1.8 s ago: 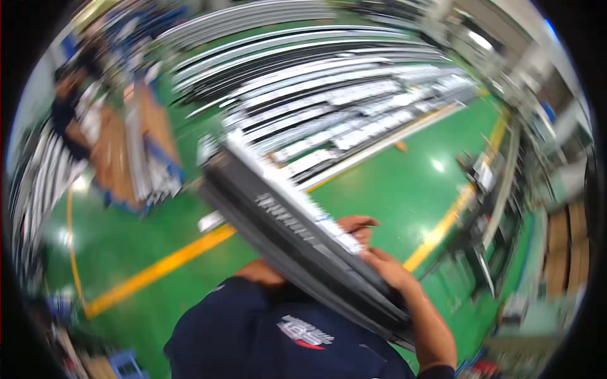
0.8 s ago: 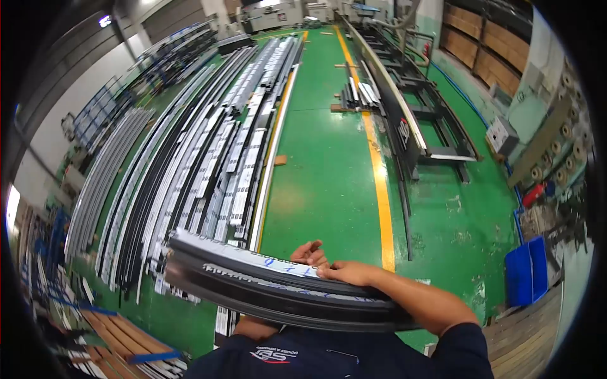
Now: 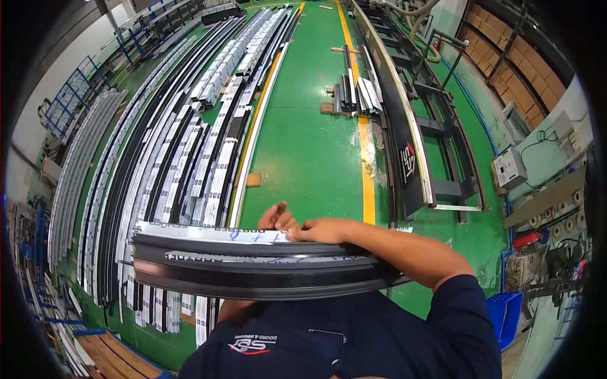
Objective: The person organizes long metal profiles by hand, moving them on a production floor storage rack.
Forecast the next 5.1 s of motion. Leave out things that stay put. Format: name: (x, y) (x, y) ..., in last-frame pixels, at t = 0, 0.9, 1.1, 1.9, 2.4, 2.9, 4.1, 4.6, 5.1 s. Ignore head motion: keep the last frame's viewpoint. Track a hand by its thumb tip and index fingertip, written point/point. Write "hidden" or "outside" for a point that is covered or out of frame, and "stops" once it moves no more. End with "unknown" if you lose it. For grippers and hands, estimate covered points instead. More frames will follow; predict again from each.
bundle of short black profiles with white film: (270, 243) (255, 140) (254, 120) (264, 63) (280, 39) (289, 22) (300, 5) (300, 1) outside
short dark metal profile: (266, 277) (257, 160) (254, 137) (263, 73) (280, 46) (285, 27) (300, 8) (300, 3) outside
left hand: (275, 206)/(286, 203) (243, 125)/(250, 115) (250, 104)/(256, 96) (268, 55)/(274, 50) (292, 32)/(295, 28) (298, 19)/(303, 16) (303, 4)/(306, 2) outside outside
right hand: (289, 235)/(306, 237) (258, 123)/(271, 137) (262, 105)/(274, 118) (277, 54)/(282, 67) (296, 30)/(301, 41) (300, 17)/(305, 28) (307, 1)/(311, 9) outside/(309, 3) outside

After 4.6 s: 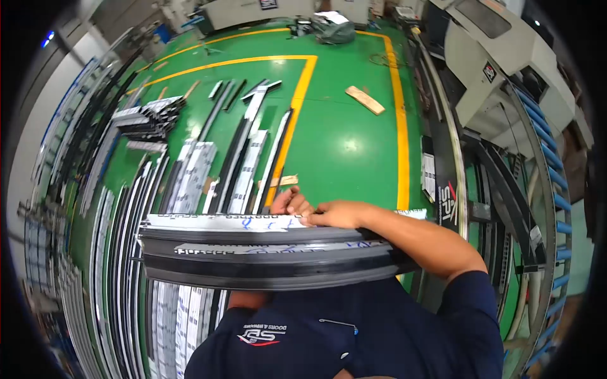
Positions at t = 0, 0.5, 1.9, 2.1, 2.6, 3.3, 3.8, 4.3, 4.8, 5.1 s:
bundle of short black profiles with white film: (280, 229) (301, 141) (310, 59) (315, 54) (295, 33) (262, 27) (240, 22) (225, 23) (214, 24) (201, 26)
short dark metal profile: (275, 266) (296, 172) (314, 69) (327, 63) (307, 38) (274, 29) (247, 24) (232, 23) (226, 21) (212, 24)
left hand: (291, 185)/(301, 181) (317, 116)/(326, 112) (301, 51)/(308, 45) (306, 47)/(312, 40) (287, 28)/(292, 22) (251, 26)/(254, 20) (231, 22)/(234, 17) (220, 21)/(223, 16) (205, 25)/(207, 20) (196, 25)/(197, 20)
right hand: (305, 215)/(320, 218) (326, 132)/(336, 147) (317, 47)/(325, 62) (325, 42)/(329, 55) (303, 22)/(308, 34) (266, 19)/(269, 29) (242, 14)/(247, 23) (231, 15)/(235, 23) (216, 17)/(218, 24) (205, 18)/(208, 24)

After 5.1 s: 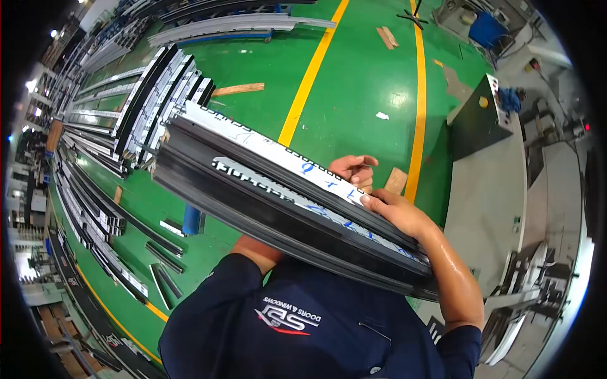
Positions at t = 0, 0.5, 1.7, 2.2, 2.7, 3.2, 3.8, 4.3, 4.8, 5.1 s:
bundle of short black profiles with white film: (318, 185) (338, 150) (298, 68) (267, 35) (228, 27) (217, 31) (207, 17) (201, 23) (193, 25) (194, 20)
short dark metal profile: (294, 226) (314, 189) (311, 89) (284, 42) (236, 16) outside outside (233, 11) (244, 22) (249, 17)
left hand: (360, 159)/(376, 165) (375, 126)/(390, 129) (294, 54)/(315, 54) (260, 37)/(276, 32) (215, 26)/(225, 21) (209, 22)/(218, 18) (214, 8)/(215, 7) (206, 18)/(204, 18) (194, 20)/(191, 21) (193, 16)/(191, 18)
right hand: (363, 199)/(369, 201) (381, 157)/(383, 165) (317, 46)/(314, 46) (301, 38)/(266, 26) (247, 14)/(231, 10) outside outside (230, 14)/(231, 4) (240, 25)/(239, 16) (242, 22)/(240, 9)

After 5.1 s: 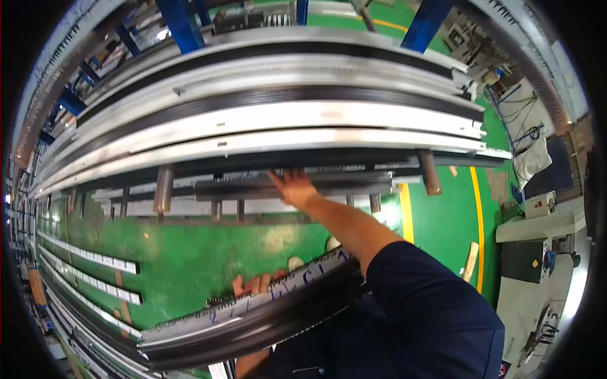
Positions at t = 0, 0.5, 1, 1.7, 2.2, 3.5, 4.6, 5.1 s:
bundle of short black profiles with white film: (270, 311) (286, 244) (256, 242) (272, 248) (276, 248) (317, 255) (309, 284) (312, 274)
short dark metal profile: (294, 185) (291, 190) (286, 198) (286, 198) (286, 198) (343, 136) (267, 324) (304, 334)
left hand: (238, 278)/(251, 301) (233, 229)/(243, 242) (247, 226)/(258, 241) (273, 227)/(289, 244) (267, 231)/(279, 252) (305, 248)/(325, 249) (290, 279)/(303, 253) (312, 297)/(299, 272)
right hand: (283, 196)/(271, 168) (269, 163)/(245, 132) (277, 133)/(263, 105) outside outside (354, 152)/(348, 136) (350, 285)/(342, 277) (377, 271)/(374, 267)

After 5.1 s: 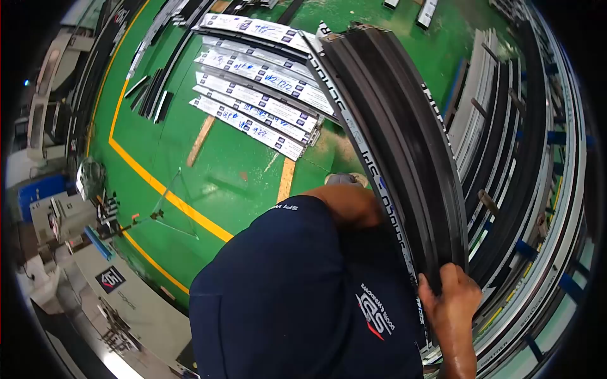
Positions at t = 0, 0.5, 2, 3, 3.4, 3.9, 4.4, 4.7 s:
bundle of short black profiles with white film: (379, 189) (279, 228) (256, 98) (264, 104) (269, 103) (300, 74) stops
short dark metal profile: (417, 180) (318, 191) (285, 100) (291, 94) (299, 95) hidden hidden hidden
left hand: (427, 205)/(453, 212) (375, 203)/(405, 193) (271, 106)/(283, 104) (283, 115)/(294, 111) (280, 128)/(297, 124) (256, 137)/(257, 144) (357, 98)/(362, 91) (506, 101)/(505, 102)
right hand: (427, 279)/(446, 282) (362, 288)/(391, 227) (290, 115)/(287, 87) (300, 101)/(300, 76) (304, 102)/(311, 75) (352, 205)/(378, 191) (491, 305)/(503, 332) (506, 318)/(523, 336)

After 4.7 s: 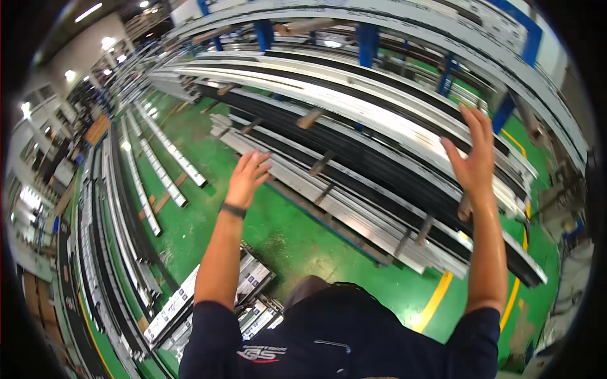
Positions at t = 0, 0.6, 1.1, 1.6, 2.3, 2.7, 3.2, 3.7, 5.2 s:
long film-covered profile marked 3308: (379, 5) (379, 5) (379, 5) (379, 5) (410, 17) outside hidden hidden (336, 215)
left hand: (255, 155)/(260, 150) (289, 94)/(284, 108) (310, 97)/(294, 103) (312, 13)/(305, 0) (346, 4)/outside outside unknown
right hand: (447, 139)/(462, 107) (453, 203)/(457, 176) (460, 213)/(474, 189) (536, 126)/(535, 83) (560, 108)/(567, 99) unknown

